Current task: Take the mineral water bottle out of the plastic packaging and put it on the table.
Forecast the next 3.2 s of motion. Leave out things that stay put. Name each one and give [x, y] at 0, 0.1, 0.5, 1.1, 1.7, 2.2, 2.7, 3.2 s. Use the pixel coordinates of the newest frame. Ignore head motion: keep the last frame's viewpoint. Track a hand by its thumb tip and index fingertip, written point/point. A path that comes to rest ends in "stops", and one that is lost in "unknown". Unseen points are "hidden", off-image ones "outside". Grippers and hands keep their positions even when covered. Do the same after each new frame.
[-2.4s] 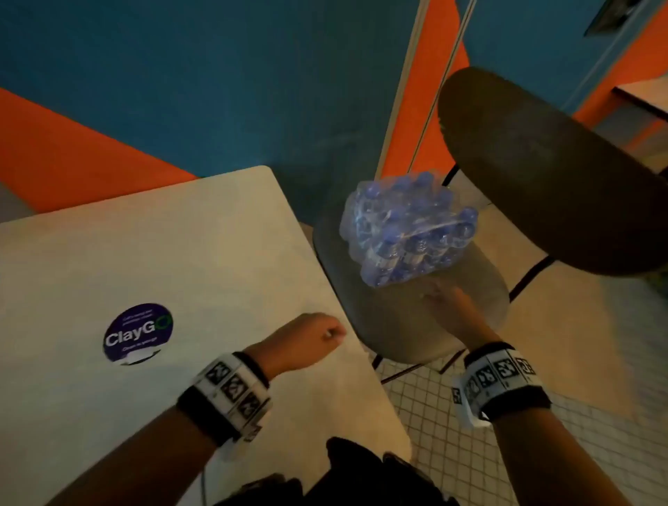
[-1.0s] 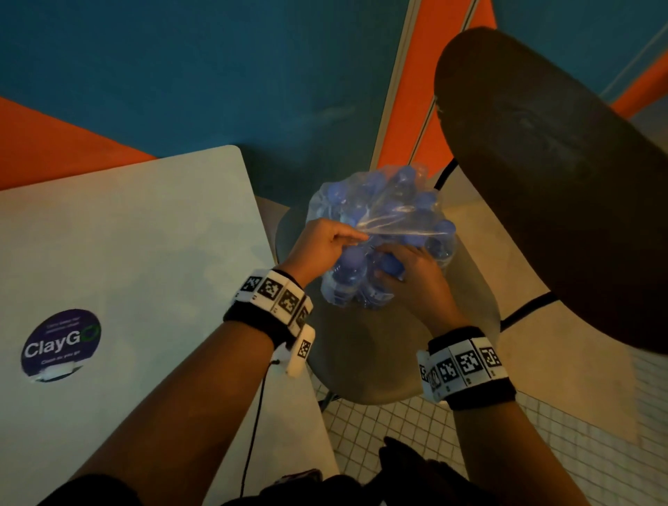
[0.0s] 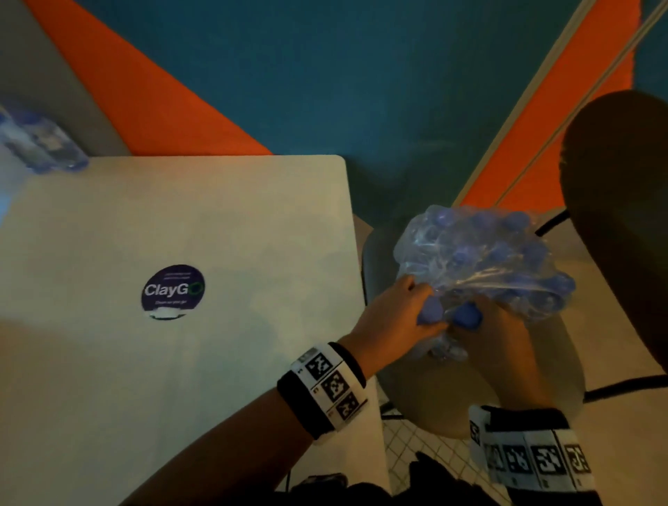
blue-capped water bottle: [428, 329] [405, 328] [234, 305] [176, 290] stops
blue-capped water bottle: [457, 332] [436, 332] [264, 305] [205, 281] [210, 277] stops
blue-capped water bottle: hidden hidden hidden hidden [539, 302] [553, 295] [538, 303] [428, 360]
left hand: [443, 324]/[426, 302] [420, 324]/[401, 304] [240, 294]/[226, 282] [176, 279]/[158, 258] [425, 367]/[427, 344] [533, 316]/[531, 266] [517, 304]/[507, 288] [407, 346]/[396, 334]
right hand: [453, 323]/[464, 317] [430, 326]/[439, 319] [252, 305]/[263, 291] [186, 277]/[204, 248] [456, 321]/[462, 323] [546, 311]/[564, 277] [525, 292]/[545, 284] [417, 339]/[425, 324]

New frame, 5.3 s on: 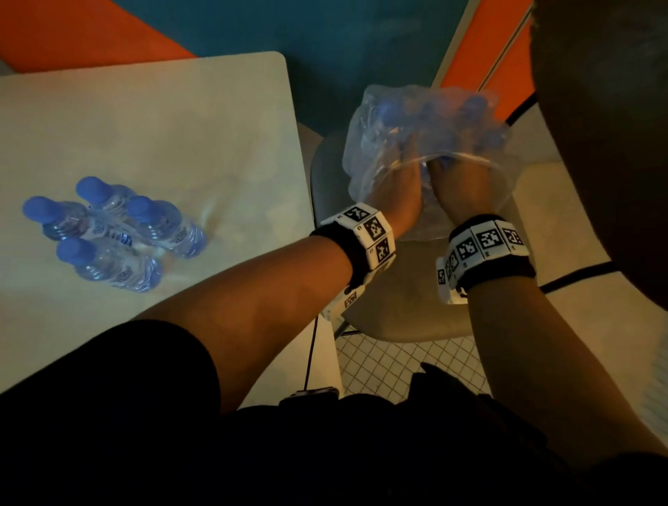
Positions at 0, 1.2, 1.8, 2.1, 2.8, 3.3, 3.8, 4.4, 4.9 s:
blue-capped water bottle: hidden [200, 293] [51, 298] [37, 294] stops
blue-capped water bottle: hidden [244, 274] [86, 311] [94, 307] stops
blue-capped water bottle: hidden hidden hidden hidden hidden hidden hidden [298, 253] [182, 177]
blue-capped water bottle: hidden hidden hidden hidden hidden hidden [468, 189] [354, 258] [213, 186]
left hand: [414, 177]/[407, 139] [203, 287]/[181, 269] [34, 289]/[14, 285] [13, 250]/outside [432, 234]/[450, 184] unknown
right hand: [435, 155]/[439, 159] [224, 278]/[229, 255] [68, 313]/[76, 303] [92, 305]/[99, 264] [463, 185]/[475, 177] [465, 154]/[459, 160] [474, 175]/[472, 168] [346, 235]/[363, 222] [201, 177]/[205, 167]

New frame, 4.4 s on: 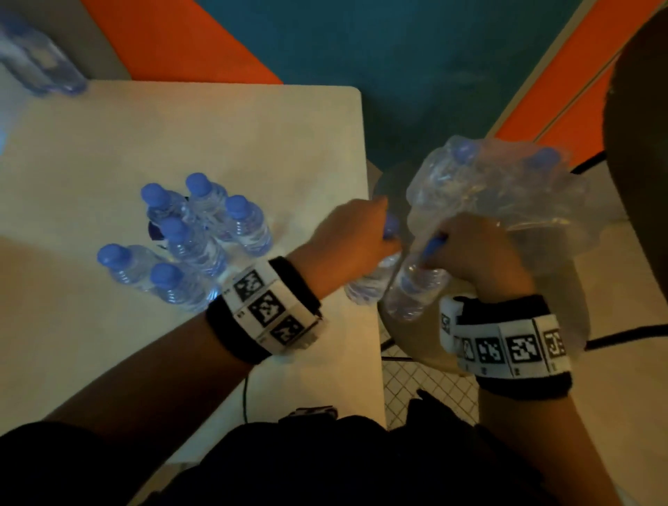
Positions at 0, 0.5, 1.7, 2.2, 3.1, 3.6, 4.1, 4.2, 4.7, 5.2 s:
clear plastic bottle packaging: [501, 198] [501, 198] [501, 198] [499, 175] [490, 216] [481, 244] stops
blue-capped water bottle: [374, 266] [270, 184] [242, 176] stops
blue-capped water bottle: [417, 280] [294, 195] [280, 186] stops
blue-capped water bottle: [451, 172] [451, 172] [451, 172] [457, 166] [449, 263] [275, 297] [245, 284] [246, 283] [230, 285] [213, 287]
blue-capped water bottle: [532, 177] [532, 177] [532, 177] [525, 205] [509, 261] [350, 276] [266, 254] stops
left hand: [398, 237]/[387, 229] [268, 151]/[252, 141] [509, 243]/[514, 212] [483, 181]/[472, 166] [470, 256]/[472, 238] [288, 293]/[281, 270] [247, 269]/[236, 257] [245, 269]/[234, 256] [240, 273]/[232, 249] [148, 248]/[144, 229]
right hand: [420, 257]/[436, 247] [293, 186]/[295, 178] [520, 203]/[517, 199] unknown

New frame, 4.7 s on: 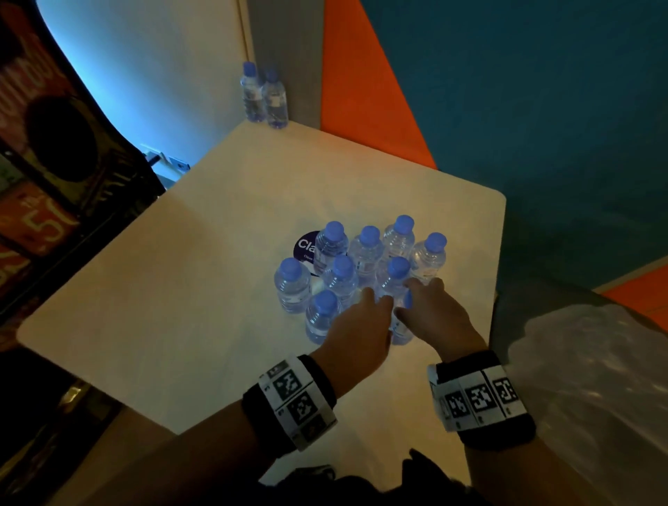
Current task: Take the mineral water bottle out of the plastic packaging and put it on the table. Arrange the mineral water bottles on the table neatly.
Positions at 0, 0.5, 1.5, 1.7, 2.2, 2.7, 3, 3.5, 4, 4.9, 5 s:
blue-capped water bottle: [374, 334] [362, 330] [394, 335] [392, 339] [319, 165] [271, 125] [273, 118] [289, 114] [294, 99] stops
blue-capped water bottle: [403, 318] [406, 316] [412, 312] [427, 314] [360, 158] [299, 121] [304, 122] [306, 109] [313, 109] stops
left hand: [391, 328]/[389, 303] [332, 276]/[328, 258] [387, 321]/[390, 316] [410, 324]/[401, 309] [339, 133]/[342, 121] [283, 100]/[274, 101] [284, 97]/[276, 100] [294, 91]/[294, 87] [298, 105]/[287, 74] [317, 152]/[320, 145] [321, 168]/[324, 166]
right hand: [393, 307]/[403, 283] [353, 286]/[370, 268] [398, 311]/[410, 305] [414, 312]/[417, 296] [351, 143]/[359, 132] [289, 88]/[307, 93] [296, 103]/[308, 106] [305, 97]/[304, 96] [302, 107]/[319, 92] [310, 135]/[322, 130] [316, 152]/[326, 145]

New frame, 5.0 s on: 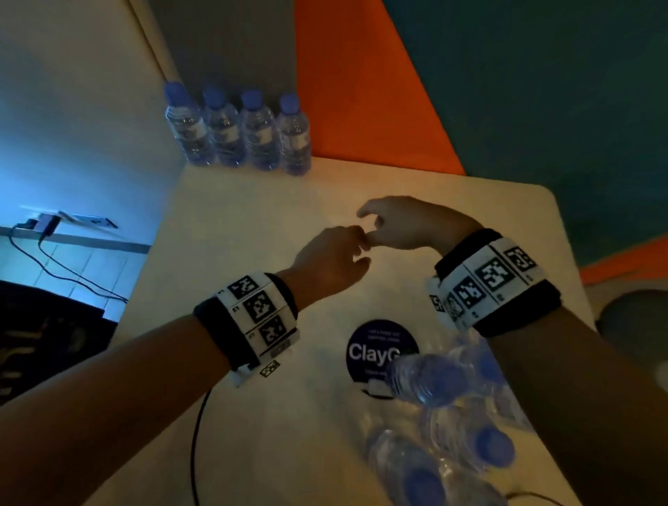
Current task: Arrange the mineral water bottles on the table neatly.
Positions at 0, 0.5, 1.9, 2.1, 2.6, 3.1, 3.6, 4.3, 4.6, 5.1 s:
blue-capped water bottle: [423, 379] [426, 384] [333, 171] [328, 161] [328, 148] [328, 134] stops
blue-capped water bottle: [478, 365] [474, 373] [371, 183] [369, 173] [359, 160] [360, 139] stops
blue-capped water bottle: [467, 436] [467, 436] [467, 436] [467, 436] [467, 436] [467, 436] [467, 436] [467, 435] [461, 446] [420, 409]
blue-capped water bottle: [407, 469] [407, 469] [407, 469] [407, 469] [407, 469] [407, 469] [407, 469] [398, 474] [406, 468] [363, 411]
left hand: [368, 257]/[365, 247] [451, 415]/[458, 377] [346, 157]/[340, 142] [341, 142]/[332, 134] [349, 162]/[323, 153] [330, 152]/[327, 158] [370, 202]/[365, 199] outside/[443, 485] [441, 505]/[439, 460] [390, 418]/[391, 385]
right hand: [357, 237]/[356, 211] [495, 390]/[495, 358] [370, 172]/[376, 161] [366, 157]/[371, 148] [351, 160]/[369, 134] [361, 152]/[389, 123] [370, 192]/[372, 175] [473, 477]/[480, 433] [482, 443]/[505, 465] [425, 405]/[418, 394]

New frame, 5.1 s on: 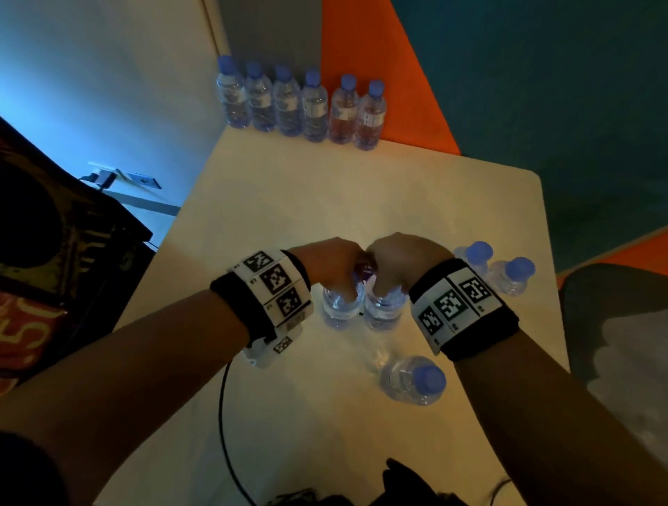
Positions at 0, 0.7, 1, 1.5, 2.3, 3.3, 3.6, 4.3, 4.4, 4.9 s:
blue-capped water bottle: [384, 305] [274, 157] [268, 136] [260, 122] [258, 112] stops
blue-capped water bottle: hidden hidden hidden hidden hidden [459, 321] [417, 309] [318, 158] [318, 152] [312, 129]
blue-capped water bottle: [341, 305] [244, 159] [234, 129] [230, 112] stops
blue-capped water bottle: [413, 380] [413, 380] [413, 380] [413, 380] [413, 380] [412, 376] [349, 311] [291, 158] [289, 148] [291, 128]
left hand: [356, 291]/[361, 275] [245, 133]/[238, 127] [233, 107]/[232, 95] [229, 94]/[228, 74] [331, 185]/[330, 162] [429, 386]/[431, 361] [367, 307]/[365, 286] [294, 132]/[291, 128] [289, 119]/[292, 114] [284, 97]/[294, 91]
right hand: [382, 285]/[378, 276] [262, 137]/[268, 135] [252, 106]/[261, 97] [250, 90]/[256, 77] [327, 171]/[337, 154] [471, 310]/[467, 301] [416, 294]/[414, 287] [319, 146]/[315, 139] [316, 137]/[318, 119] [316, 112]/[313, 93]

